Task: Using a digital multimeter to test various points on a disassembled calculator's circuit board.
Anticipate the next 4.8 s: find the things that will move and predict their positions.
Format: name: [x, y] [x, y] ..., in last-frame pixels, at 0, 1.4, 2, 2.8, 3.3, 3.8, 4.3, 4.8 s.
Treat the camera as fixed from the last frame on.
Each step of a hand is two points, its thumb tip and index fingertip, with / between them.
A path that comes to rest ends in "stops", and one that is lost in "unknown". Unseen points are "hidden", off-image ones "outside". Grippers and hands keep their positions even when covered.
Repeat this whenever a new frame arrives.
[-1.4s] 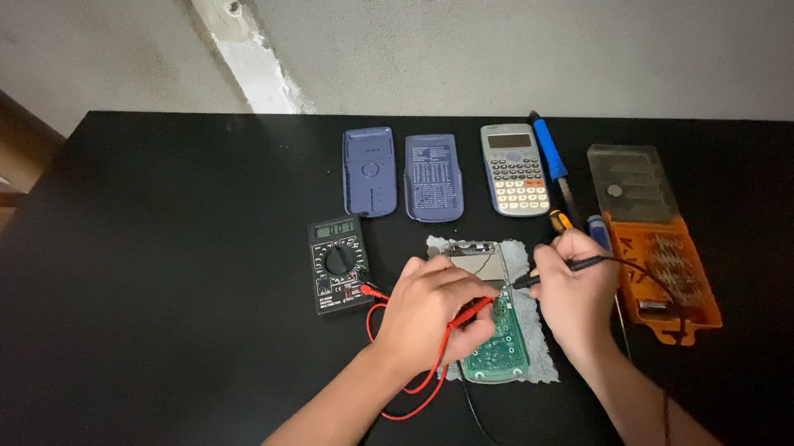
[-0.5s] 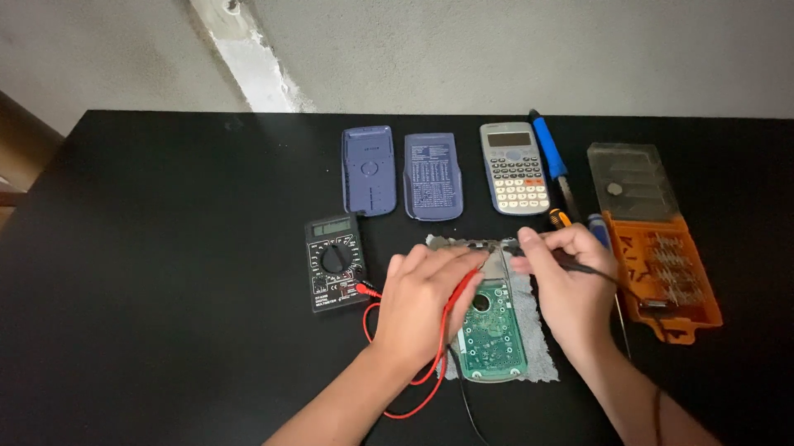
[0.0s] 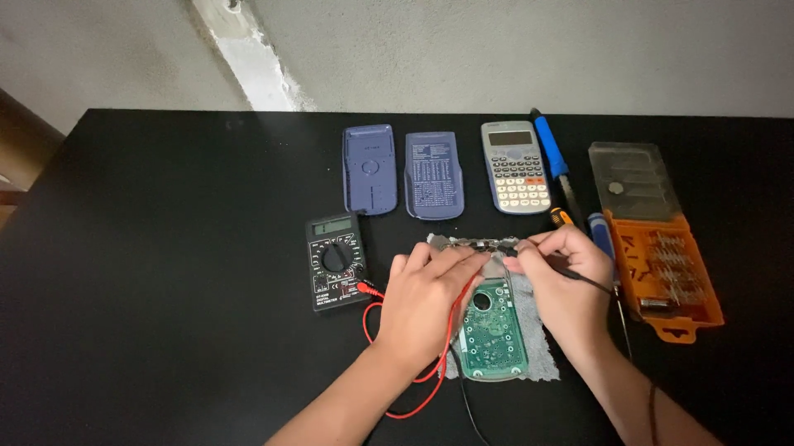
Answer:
red multimeter probe: [469, 281] [475, 294] [482, 283] [482, 283] [482, 283] [481, 276] [481, 271] [482, 270]
left hand: [481, 274]/[484, 263] [466, 298]/[487, 270] [629, 440]/[659, 379] [703, 348]/[757, 290] [546, 325]/[596, 280] [467, 305]/[481, 296] [484, 277]/[486, 270] [483, 278]/[491, 265]

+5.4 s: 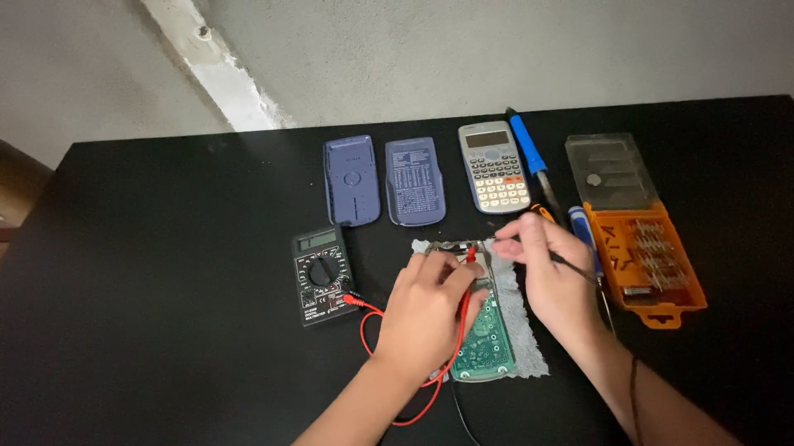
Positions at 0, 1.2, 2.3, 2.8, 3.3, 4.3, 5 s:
black multimeter probe: [530, 247] [537, 230] [533, 233] stops
left hand: [482, 292]/[478, 274] [478, 287]/[480, 265] stops
right hand: [525, 220]/[499, 232] [506, 229]/[499, 234] stops

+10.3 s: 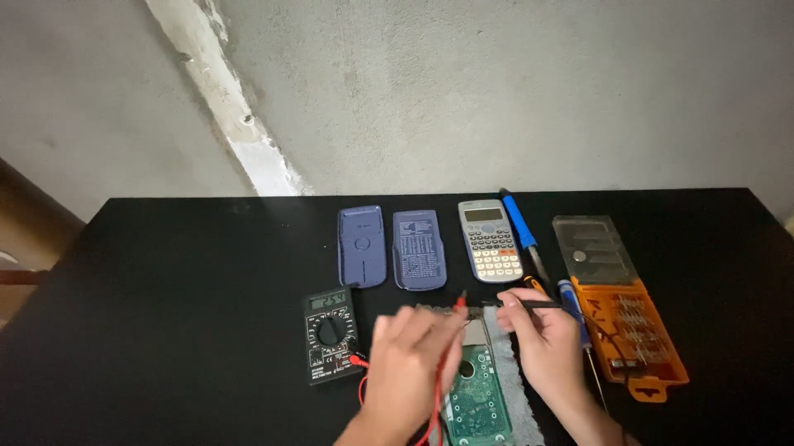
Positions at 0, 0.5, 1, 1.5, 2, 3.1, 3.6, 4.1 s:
red multimeter probe: [453, 325] [419, 349] stops
black multimeter probe: [531, 304] [489, 331] [476, 331] stops
left hand: [462, 334]/[465, 311] [426, 348]/[430, 319] [428, 350]/[430, 323] [430, 353]/[429, 327] [428, 353]/[428, 326] [427, 355]/[429, 328] stops
right hand: [509, 301]/[499, 296] [470, 331]/[468, 322] [461, 336]/[460, 327] stops

